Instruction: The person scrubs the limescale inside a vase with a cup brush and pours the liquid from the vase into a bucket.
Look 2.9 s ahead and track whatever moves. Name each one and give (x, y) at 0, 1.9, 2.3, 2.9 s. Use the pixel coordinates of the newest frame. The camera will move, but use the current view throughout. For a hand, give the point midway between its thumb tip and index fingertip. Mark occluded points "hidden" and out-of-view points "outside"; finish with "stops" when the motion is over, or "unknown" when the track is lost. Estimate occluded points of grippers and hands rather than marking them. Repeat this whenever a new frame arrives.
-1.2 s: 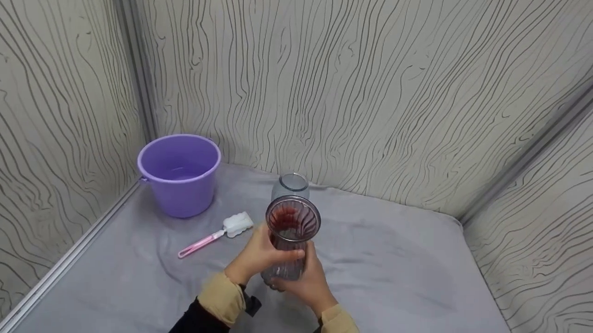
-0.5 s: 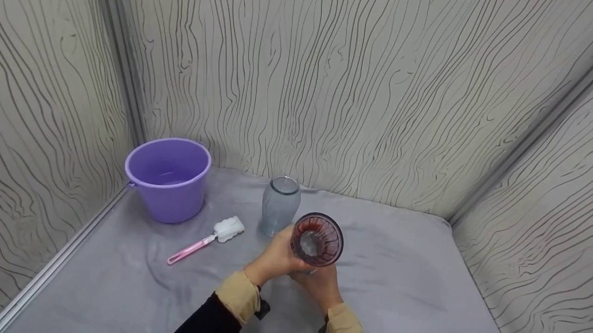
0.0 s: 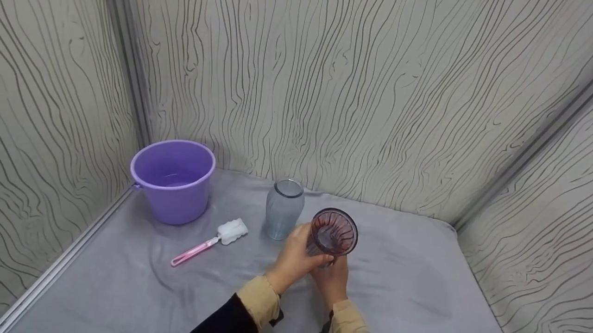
purple ribbed glass vase: (330, 240) (331, 227) (332, 223) hidden
left hand: (333, 249) (331, 233) (330, 231) unknown
right hand: (327, 258) (334, 240) (340, 232) unknown

